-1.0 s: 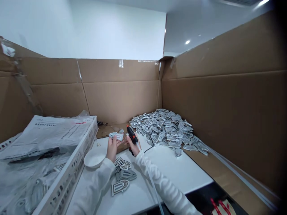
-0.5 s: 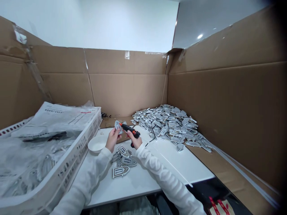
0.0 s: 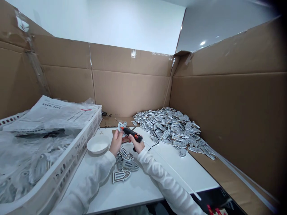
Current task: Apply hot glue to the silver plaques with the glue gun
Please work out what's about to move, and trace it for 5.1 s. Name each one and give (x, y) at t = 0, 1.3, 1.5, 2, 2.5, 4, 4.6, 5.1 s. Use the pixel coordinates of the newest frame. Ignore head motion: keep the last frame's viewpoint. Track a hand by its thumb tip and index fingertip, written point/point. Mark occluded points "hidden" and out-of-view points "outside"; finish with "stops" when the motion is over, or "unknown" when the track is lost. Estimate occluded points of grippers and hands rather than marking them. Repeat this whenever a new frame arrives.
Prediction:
black and orange hot glue gun: (132, 134) (132, 136) (132, 135) (137, 132) (139, 131) (131, 137) stops
right hand: (130, 135)/(129, 137) (130, 136)/(128, 139) (130, 136)/(128, 138) (133, 132)/(134, 137) (136, 131)/(135, 135) (130, 137)/(130, 142) stops

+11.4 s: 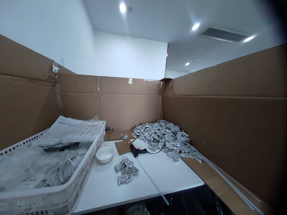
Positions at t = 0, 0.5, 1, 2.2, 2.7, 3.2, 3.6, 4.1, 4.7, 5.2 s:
black and orange hot glue gun: (136, 151) (136, 151) (136, 151) (138, 134) (133, 137) (131, 140) (133, 139) (133, 139) (130, 143) (130, 144)
silver arched plaque: hidden hidden hidden (112, 150) (123, 135) (124, 140) (127, 139) (128, 138) (122, 138) (122, 136)

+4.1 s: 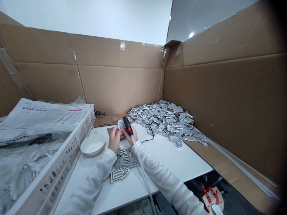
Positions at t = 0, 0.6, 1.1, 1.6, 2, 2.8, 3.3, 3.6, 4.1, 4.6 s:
black and orange hot glue gun: (128, 125) (124, 131) (123, 133) (124, 133) (125, 133) (125, 133) (125, 133) (133, 126) (130, 128) (125, 132)
silver arched plaque: (121, 125) (113, 125) (112, 122) (114, 122) (115, 121) (114, 121) (114, 122) (113, 122) (112, 126) (114, 126)
left hand: (121, 129)/(121, 126) (116, 126)/(115, 126) (117, 124)/(117, 123) (118, 125)/(119, 123) (118, 125)/(119, 122) (119, 125)/(120, 123) (118, 125)/(118, 125) (116, 125)/(113, 126) (112, 123)/(113, 124) (114, 124)/(115, 124)
right hand: (122, 129)/(125, 129) (120, 135)/(123, 135) (121, 135)/(121, 135) (121, 134)/(123, 135) (121, 134)/(123, 135) (121, 134)/(123, 135) (121, 134)/(123, 136) (129, 125)/(129, 129) (126, 129)/(128, 133) (122, 133)/(124, 136)

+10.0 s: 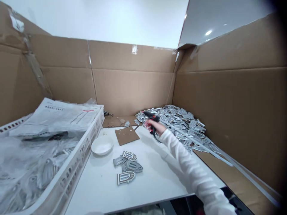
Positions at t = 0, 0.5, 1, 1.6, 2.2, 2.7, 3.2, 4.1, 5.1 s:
black and orange hot glue gun: (152, 119) (124, 150) (135, 131) (142, 127) (140, 132) (142, 127) (139, 130) (134, 136) (135, 136)
silver arched plaque: hidden hidden hidden (135, 135) (132, 139) (134, 131) (132, 134) (124, 128) (125, 128)
right hand: (145, 120)/(145, 123) (125, 159)/(126, 152) (131, 141)/(132, 137) (136, 131)/(133, 131) (134, 134)/(132, 134) (136, 126)/(136, 124) (132, 133)/(132, 133) (131, 139)/(133, 138) (132, 138)/(134, 139)

